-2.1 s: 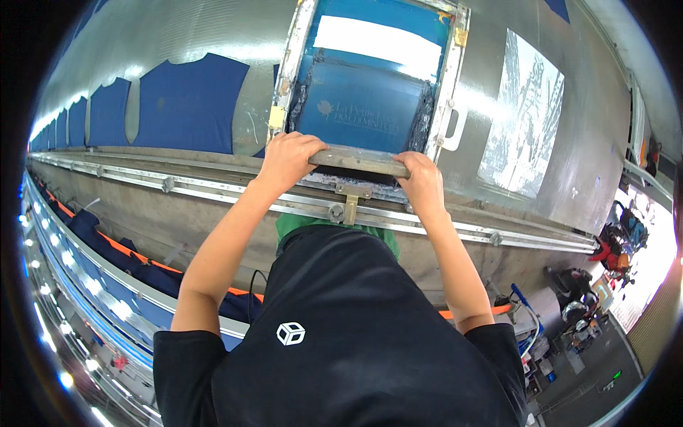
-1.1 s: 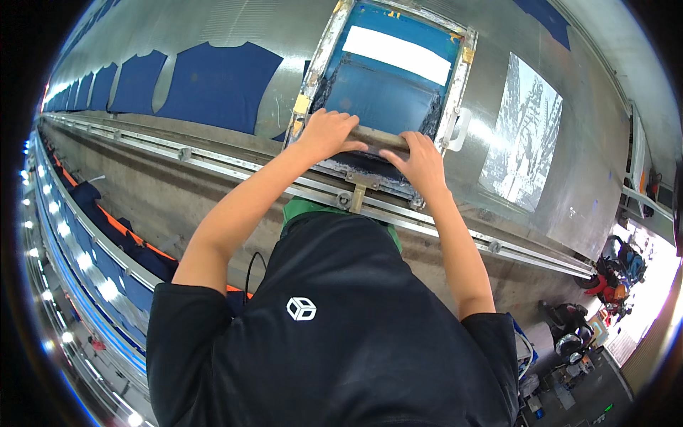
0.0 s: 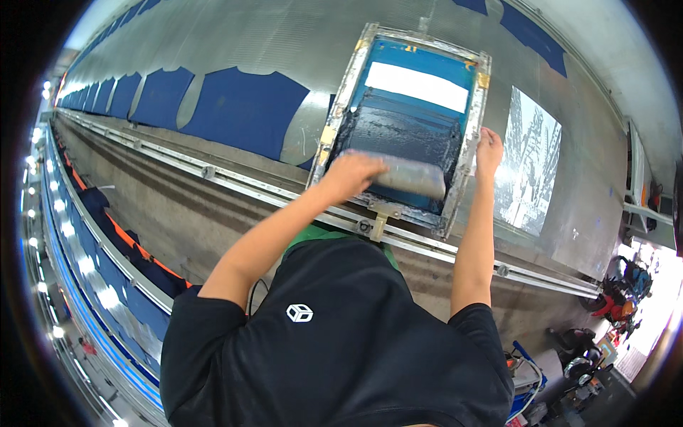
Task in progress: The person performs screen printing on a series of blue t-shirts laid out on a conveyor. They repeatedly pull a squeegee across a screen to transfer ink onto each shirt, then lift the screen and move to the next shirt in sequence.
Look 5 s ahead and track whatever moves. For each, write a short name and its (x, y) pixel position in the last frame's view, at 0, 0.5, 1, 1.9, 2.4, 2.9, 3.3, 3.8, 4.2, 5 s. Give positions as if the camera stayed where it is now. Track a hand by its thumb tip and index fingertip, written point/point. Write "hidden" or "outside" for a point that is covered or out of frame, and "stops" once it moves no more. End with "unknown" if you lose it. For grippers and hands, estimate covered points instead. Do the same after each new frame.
wooden-handled squeegee: (393, 174) (269, 146) (237, 134) (244, 133) (255, 92) (241, 130) (261, 95) (238, 125) (245, 117) (236, 140)
metal-framed blue printing screen: (406, 126) (292, 86) (266, 85) (258, 86) (258, 86) (258, 86) (258, 86) (258, 86) (258, 86) (264, 87)
left hand: (366, 182)/(386, 166) (244, 152)/(246, 138) (210, 136)/(221, 124) (220, 130)/(232, 123) (228, 98)/(235, 88) (219, 127)/(228, 117) (236, 97)/(244, 88) (228, 134)/(224, 120) (240, 118)/(241, 107) (217, 149)/(229, 133)
right hand: (484, 131)/(482, 131) (372, 90)/(374, 91) (336, 90)/(341, 88) (272, 145)/(269, 130) (278, 104)/(285, 94) (267, 137)/(270, 122) (282, 106)/(288, 95) (243, 135)/(259, 124) (259, 101)/(279, 103) (335, 75)/(337, 76)

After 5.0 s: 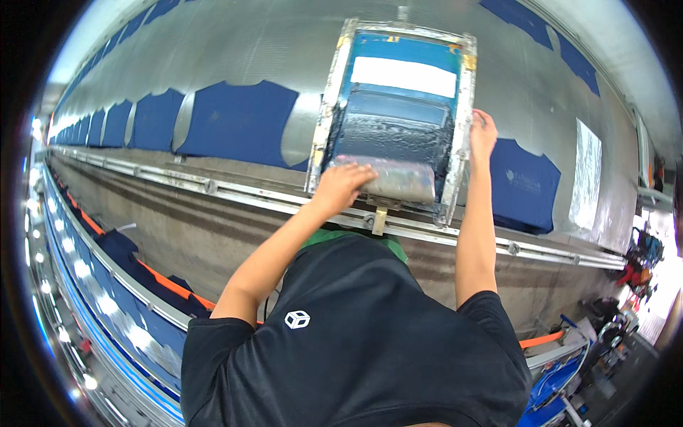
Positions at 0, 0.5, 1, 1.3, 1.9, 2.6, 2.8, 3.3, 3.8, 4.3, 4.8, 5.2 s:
wooden-handled squeegee: (384, 179) (246, 146) (241, 138) (246, 88) (247, 113) (248, 93) (251, 102) (254, 83) (232, 160) (244, 138) (251, 94) (211, 156)
metal-framed blue printing screen: (395, 116) (266, 98) (254, 100) (240, 97) (240, 97) (240, 97) (240, 97) (240, 97) (240, 97) (240, 97) (240, 97) (229, 96)
left hand: (354, 189)/(374, 171) (234, 155)/(224, 145) (231, 145)/(229, 129) (235, 98)/(225, 87) (227, 119)/(229, 108) (225, 105)/(228, 93) (227, 110)/(229, 101) (231, 94)/(231, 86) (214, 163)/(217, 150) (239, 140)/(234, 128) (234, 102)/(243, 89) (202, 169)/(207, 151)
right hand: (474, 114)/(471, 113) (339, 87)/(339, 86) (320, 90)/(327, 90) (292, 85)/(305, 75) (270, 119)/(274, 108) (270, 102)/(279, 90) (272, 111)/(280, 99) (274, 93)/(285, 82) (259, 168)/(257, 152) (251, 129)/(275, 129) (323, 92)/(331, 89) (306, 73)/(310, 72)

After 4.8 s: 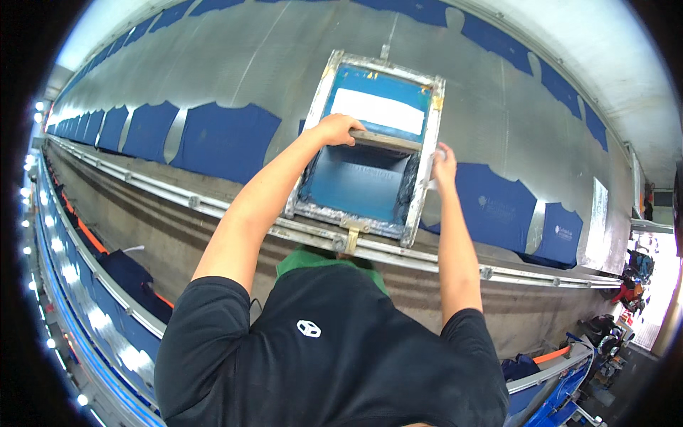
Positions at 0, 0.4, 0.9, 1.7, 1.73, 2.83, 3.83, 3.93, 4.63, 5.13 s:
wooden-handled squeegee: (374, 141) (332, 205) (220, 170) (237, 99) (239, 101) (225, 134) (206, 167) (212, 155) (232, 102) (210, 150)
metal-framed blue printing screen: (368, 143) (351, 138) (238, 113) (222, 110) stops
left hand: (353, 146)/(361, 132) (312, 217)/(328, 199) (202, 176)/(205, 162) (217, 105)/(225, 94) (218, 105)/(226, 94) (204, 135)/(213, 125) (193, 166)/(196, 155) (204, 160)/(202, 150) (222, 107)/(222, 98) (196, 164)/(204, 147)
right hand: (435, 152)/(437, 149) (439, 136)/(438, 135) (304, 114)/(308, 114) (250, 105)/(263, 96) (252, 107)/(263, 97) (246, 140)/(249, 130) (228, 175)/(226, 159) (223, 166)/(227, 150) (292, 105)/(304, 103) (296, 90)/(306, 95)

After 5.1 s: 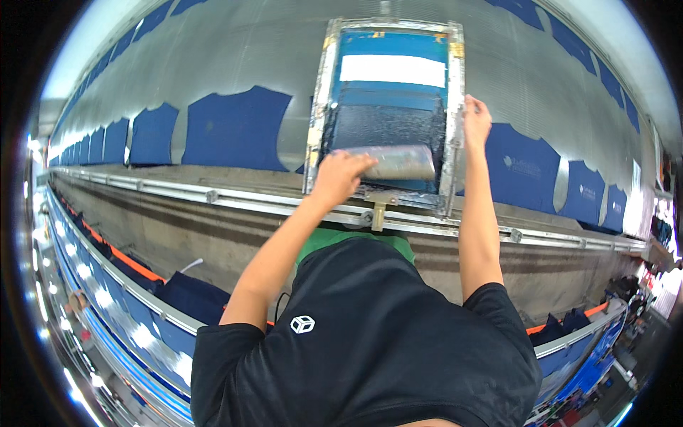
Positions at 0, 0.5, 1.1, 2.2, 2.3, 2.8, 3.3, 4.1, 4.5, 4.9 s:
wooden-handled squeegee: (384, 163) (244, 158) (233, 178) (237, 170) (230, 183) (251, 98) (239, 138) (232, 168) (242, 151) (238, 142)
metal-framed blue printing screen: (388, 110) (240, 101) (247, 116) (226, 109) stops
left hand: (357, 180)/(376, 160) (225, 170)/(224, 154) (203, 190)/(209, 177) (213, 174)/(224, 162) (208, 187)/(219, 175) (230, 106)/(231, 93) (218, 144)/(222, 133) (212, 171)/(215, 159) (235, 159)/(224, 146) (231, 150)/(225, 134)
right hand: (468, 98)/(468, 102) (319, 84)/(325, 86) (295, 109)/(303, 109) (268, 180)/(260, 162) (262, 198)/(253, 179) (269, 101)/(282, 89) (261, 143)/(266, 132) (258, 177)/(254, 162) (252, 158)/(261, 147) (245, 148)/(258, 136)

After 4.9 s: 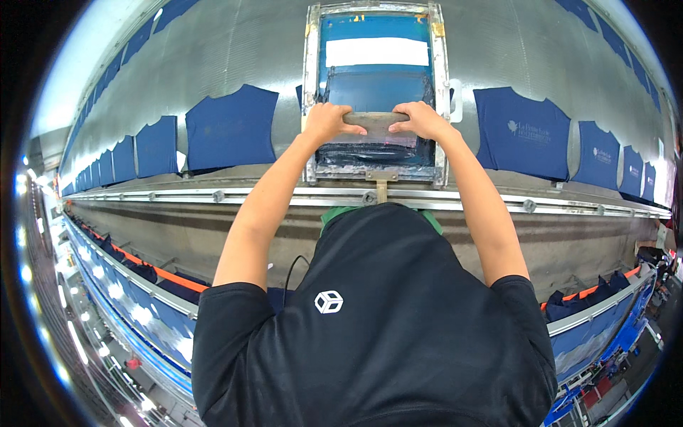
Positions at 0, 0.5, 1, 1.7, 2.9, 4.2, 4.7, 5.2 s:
wooden-handled squeegee: (372, 126) (372, 98) (393, 99) (257, 148) (245, 108) (238, 134) (242, 148) (242, 141)
metal-framed blue printing screen: (376, 88) (376, 88) (376, 88) (259, 92) (245, 99) stops
left hand: (365, 136)/(344, 118) (367, 105)/(349, 88) (364, 111)/(375, 103) (245, 165)/(240, 151) (218, 116)/(228, 105) (217, 145)/(219, 133) (216, 155)/(225, 145) (241, 153)/(229, 141)
right hand: (391, 132)/(396, 119) (422, 75)/(422, 69) (457, 74)/(456, 73) (337, 63)/(341, 63) (274, 108)/(276, 95) (262, 136)/(266, 123) (273, 153)/(265, 138) (242, 151)/(263, 134)

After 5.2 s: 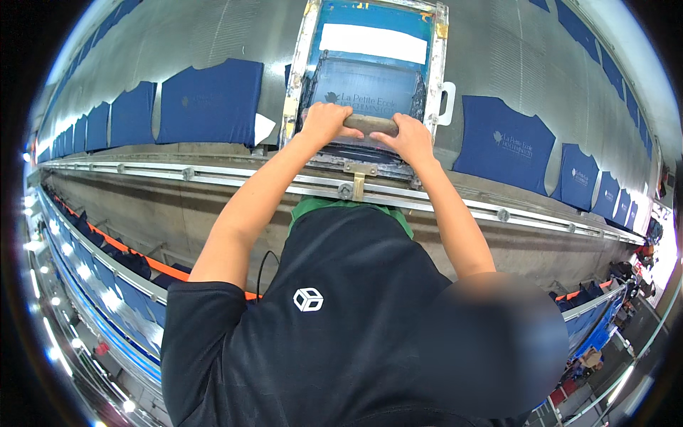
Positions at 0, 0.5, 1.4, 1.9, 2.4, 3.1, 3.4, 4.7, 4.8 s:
wooden-handled squeegee: (366, 126) (375, 61) (232, 137) (212, 124) (225, 60) (198, 157) (217, 68) (204, 128) (207, 119)
metal-framed blue printing screen: (367, 79) (367, 79) (254, 68) (229, 78) (207, 79) stops
left hand: (360, 138)/(341, 120) (367, 66)/(355, 51) (215, 153)/(215, 133) (188, 137)/(195, 123) (203, 71)/(212, 57) (176, 160)/(187, 146) (196, 82)/(201, 67) (193, 134)/(192, 121) (203, 127)/(198, 116)
right hand: (373, 138)/(395, 125) (451, 80)/(456, 78) (325, 53)/(326, 54) (291, 59)/(297, 58) (245, 62)/(256, 50) (224, 163)/(217, 146) (236, 70)/(248, 56) (218, 133)/(222, 118) (210, 126)/(222, 111)

